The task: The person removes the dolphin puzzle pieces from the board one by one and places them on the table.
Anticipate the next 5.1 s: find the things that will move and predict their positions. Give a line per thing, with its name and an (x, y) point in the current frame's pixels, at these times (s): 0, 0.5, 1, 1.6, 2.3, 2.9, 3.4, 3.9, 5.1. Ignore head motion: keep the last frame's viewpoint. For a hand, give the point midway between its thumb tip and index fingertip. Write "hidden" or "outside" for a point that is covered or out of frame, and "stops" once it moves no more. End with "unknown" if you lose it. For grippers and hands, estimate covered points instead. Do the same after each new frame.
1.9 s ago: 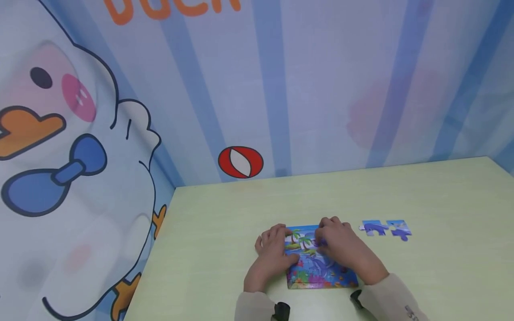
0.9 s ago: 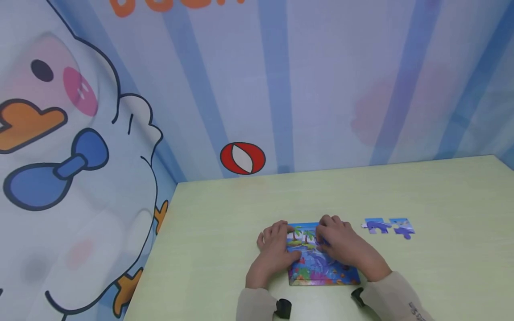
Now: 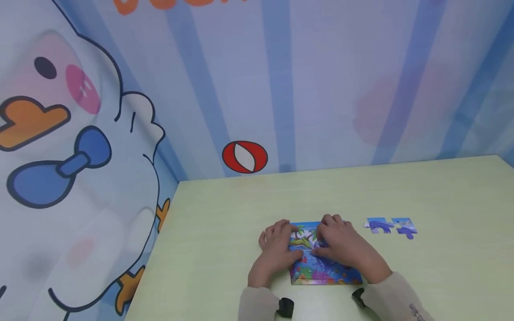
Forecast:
palm tree puzzle piece: (313, 239) (313, 236) (315, 236) (326, 227) (344, 210) (354, 219) (356, 227) (354, 229) (352, 234)
right hand: (311, 240) (315, 237) (318, 237) (326, 228) (342, 213) (353, 219) (356, 224) (353, 225) (336, 237)

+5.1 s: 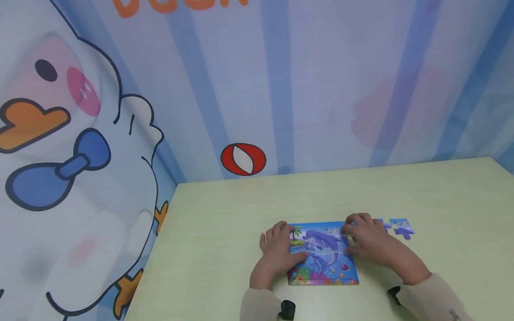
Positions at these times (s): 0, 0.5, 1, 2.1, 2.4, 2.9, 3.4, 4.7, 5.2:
blue dolphin edge puzzle piece: (339, 247) (339, 247) (338, 248) (336, 248) (335, 248) (333, 249) (339, 246) (341, 235) (356, 231)
right hand: (334, 239) (331, 244) (331, 249) (332, 249) (332, 249) (332, 248) (332, 246) (342, 230) (353, 226)

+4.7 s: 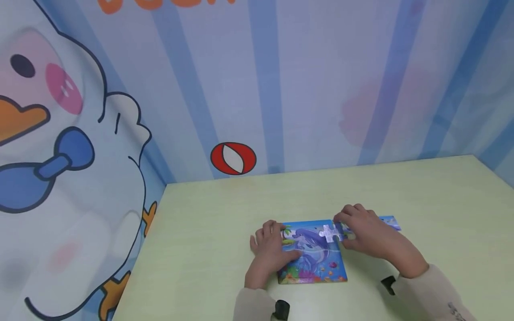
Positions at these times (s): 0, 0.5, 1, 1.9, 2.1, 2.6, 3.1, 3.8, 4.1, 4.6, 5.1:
blue dolphin edge puzzle piece: (330, 233) (344, 229) (365, 223) (386, 230) (390, 235) (398, 245) stops
right hand: (331, 228) (341, 224) (360, 218) (379, 229) (384, 231) (391, 237) (393, 240) (394, 240) (395, 235) (379, 228) (357, 228)

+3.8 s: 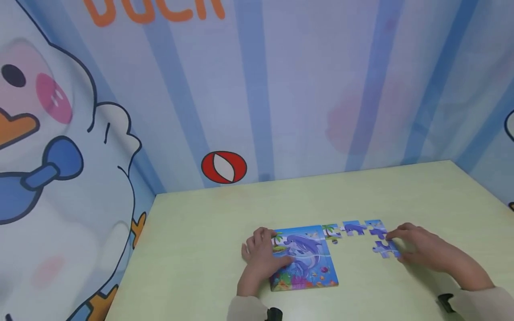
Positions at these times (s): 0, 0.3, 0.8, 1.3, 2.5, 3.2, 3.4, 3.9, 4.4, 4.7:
right hand: (382, 243) (382, 237) (367, 231) (347, 232) (315, 241) (302, 256) (301, 259) (300, 259) (300, 251) (300, 253)

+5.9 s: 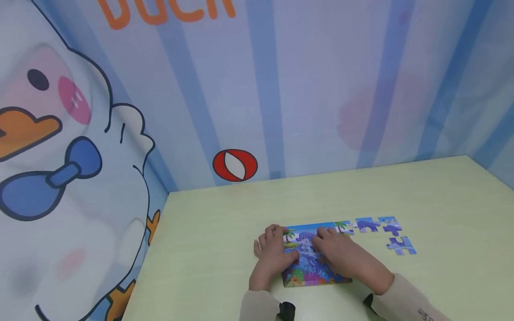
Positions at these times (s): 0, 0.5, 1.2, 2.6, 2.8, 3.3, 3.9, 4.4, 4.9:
purple dolphin puzzle piece with tabs: (312, 248) (310, 247) (311, 247) (329, 232) (332, 230) (346, 229) (362, 232) (372, 247) (377, 250)
right hand: (312, 246) (311, 246) (315, 249) (331, 237) (334, 235) (347, 231) (361, 234) (371, 243) (377, 243)

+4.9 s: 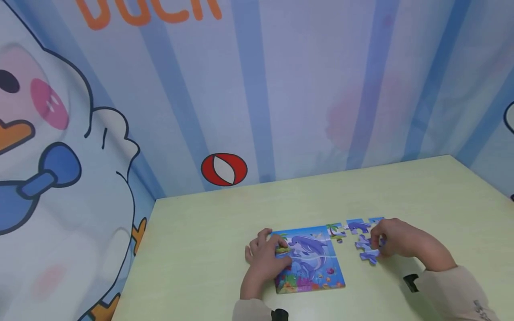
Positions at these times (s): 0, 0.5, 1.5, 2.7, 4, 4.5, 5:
right hand: (367, 244) (369, 242) (364, 243) (361, 245) (339, 246) (322, 246) (303, 250)

